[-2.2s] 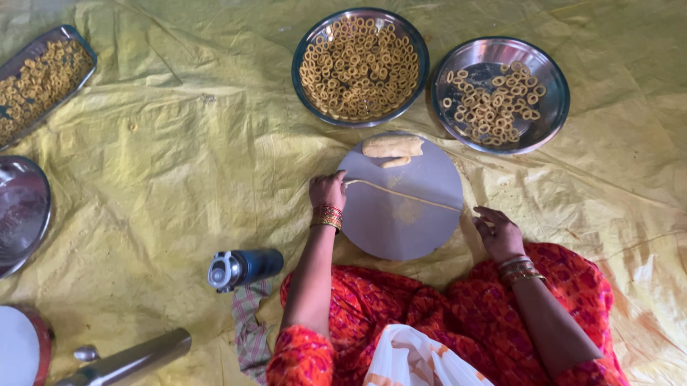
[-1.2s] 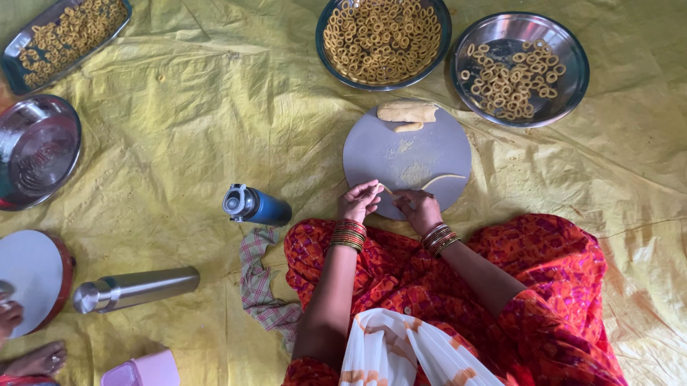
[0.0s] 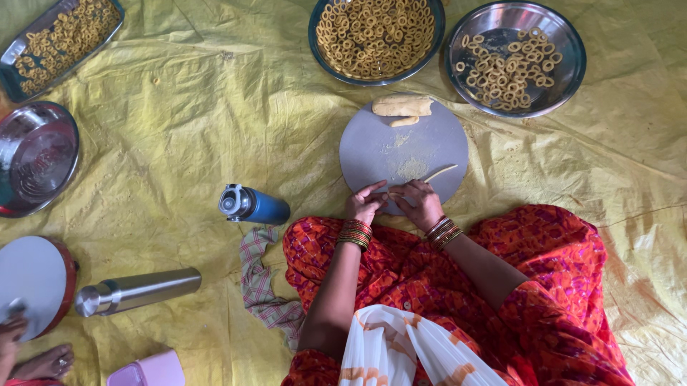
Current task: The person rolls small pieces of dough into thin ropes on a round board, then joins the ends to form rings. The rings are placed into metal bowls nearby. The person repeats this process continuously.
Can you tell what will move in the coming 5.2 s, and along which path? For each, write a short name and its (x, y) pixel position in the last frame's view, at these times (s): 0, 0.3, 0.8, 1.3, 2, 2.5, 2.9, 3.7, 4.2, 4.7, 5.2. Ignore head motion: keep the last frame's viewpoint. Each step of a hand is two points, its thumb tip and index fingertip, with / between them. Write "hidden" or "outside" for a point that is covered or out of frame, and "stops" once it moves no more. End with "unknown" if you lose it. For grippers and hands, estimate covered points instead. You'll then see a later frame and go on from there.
right hand: (393, 198)/(392, 190) (395, 198)/(392, 191) (416, 180)/(414, 161) (390, 203)/(384, 190) (390, 199)/(391, 193) (419, 181)/(414, 168) (419, 178)/(416, 172) (411, 182)/(404, 172) (415, 181)/(409, 176) (422, 183)/(409, 177) (406, 186)/(398, 186)

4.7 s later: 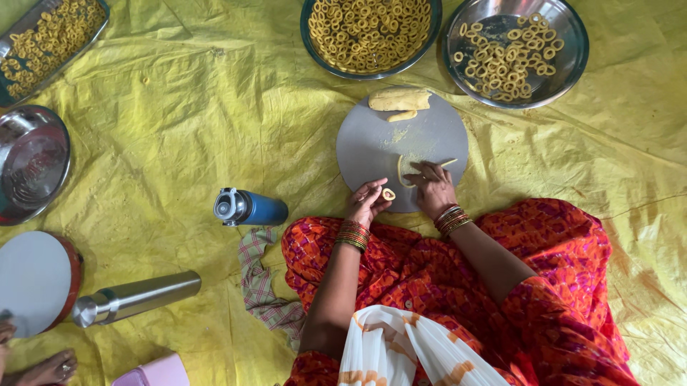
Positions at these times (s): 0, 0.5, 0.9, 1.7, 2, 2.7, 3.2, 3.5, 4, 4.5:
left hand: (378, 188)/(383, 182) (388, 195)/(387, 181) (383, 188)/(389, 187) (385, 194)/(387, 186) (386, 196)/(387, 187) (385, 187)/(386, 177) (396, 202)/(400, 194) (393, 195)/(395, 190) (389, 193)/(388, 188) (388, 188)/(389, 182)
right hand: (421, 182)/(408, 176) (405, 185)/(397, 185) (402, 195)/(395, 189) (449, 142)/(441, 143) (469, 123)/(490, 107) (405, 195)/(403, 188) (412, 181)/(411, 176) (414, 181)/(408, 172) (412, 184)/(411, 172) (409, 189)/(405, 182)

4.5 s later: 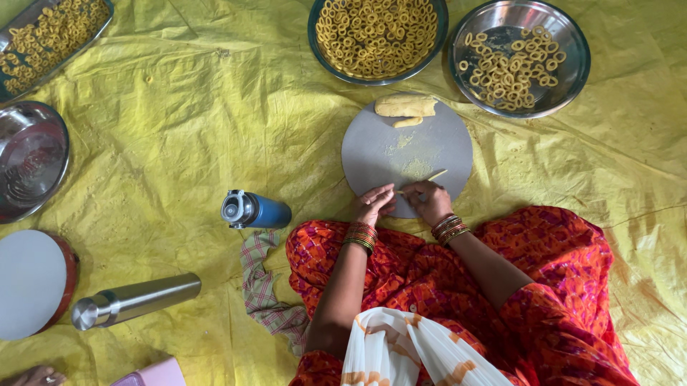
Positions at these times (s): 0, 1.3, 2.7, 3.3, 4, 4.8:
thin dough rope: (416, 187) (410, 190) (412, 191) (402, 190) (398, 188) (394, 196)
right hand: (410, 195)/(406, 188) (410, 190)/(402, 176) (424, 180)/(431, 166) (408, 190)/(405, 187) (400, 195)/(397, 185) (396, 200)/(395, 195)

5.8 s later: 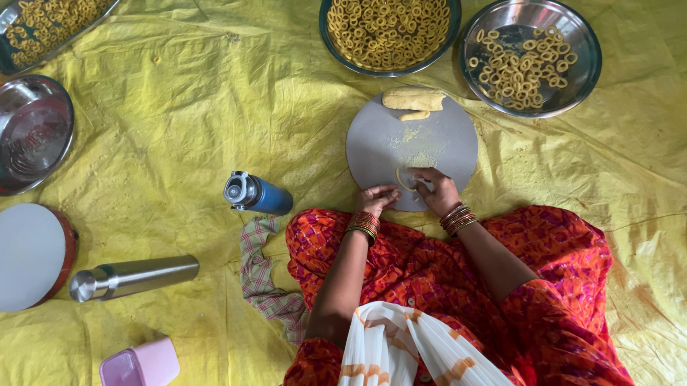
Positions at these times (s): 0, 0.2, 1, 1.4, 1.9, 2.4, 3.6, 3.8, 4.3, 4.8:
thin dough rope: (401, 183) (402, 183) (402, 186) (402, 186) (405, 187) (413, 180) (401, 191) (402, 191) (416, 185) (415, 184)
right hand: (416, 185)/(410, 167) (412, 185)/(405, 172) (420, 181)/(415, 178) (470, 127)/(468, 120) (414, 194)/(412, 187) (428, 177)/(423, 177) (407, 196)/(402, 191) (407, 193)/(403, 187) (418, 185)/(414, 180) (428, 182)/(425, 179)

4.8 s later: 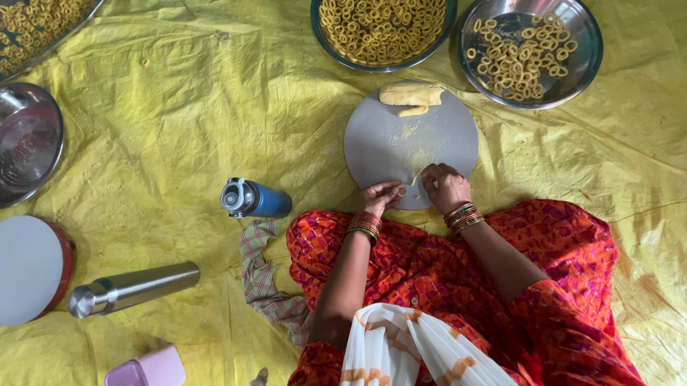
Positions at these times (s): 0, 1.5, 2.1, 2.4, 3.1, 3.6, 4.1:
small dough piece: (413, 110) (412, 116) (421, 180) (418, 178) (411, 175) (407, 172) (399, 175)
left hand: (397, 190)/(399, 182) (393, 193)/(390, 185) (384, 187)/(388, 178) (381, 186)/(384, 180) (377, 182)/(362, 158) (366, 181)/(355, 152) (359, 170)/(353, 151)
right hand: (427, 180)/(424, 176) (411, 129)/(407, 115) (429, 182)/(424, 162) (394, 168)/(411, 134) (396, 150)/(424, 121) (389, 187)/(411, 154) (379, 191)/(396, 164)

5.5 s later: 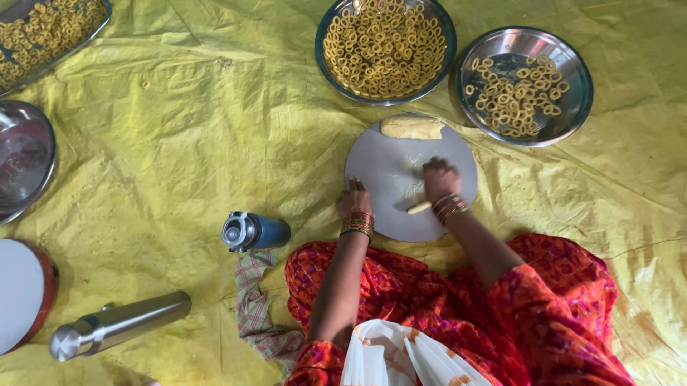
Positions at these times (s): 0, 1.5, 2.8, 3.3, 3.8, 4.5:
left hand: (361, 202)/(354, 178) (361, 196)/(355, 182) (412, 239)/(391, 201) (401, 239)/(395, 201) (400, 233)/(394, 197) (406, 241)/(396, 198)
right hand: (416, 180)/(429, 172) (413, 166)/(409, 165) (433, 193)/(444, 195) (429, 193)/(436, 185) (423, 197)/(430, 189) (413, 190)/(417, 185)

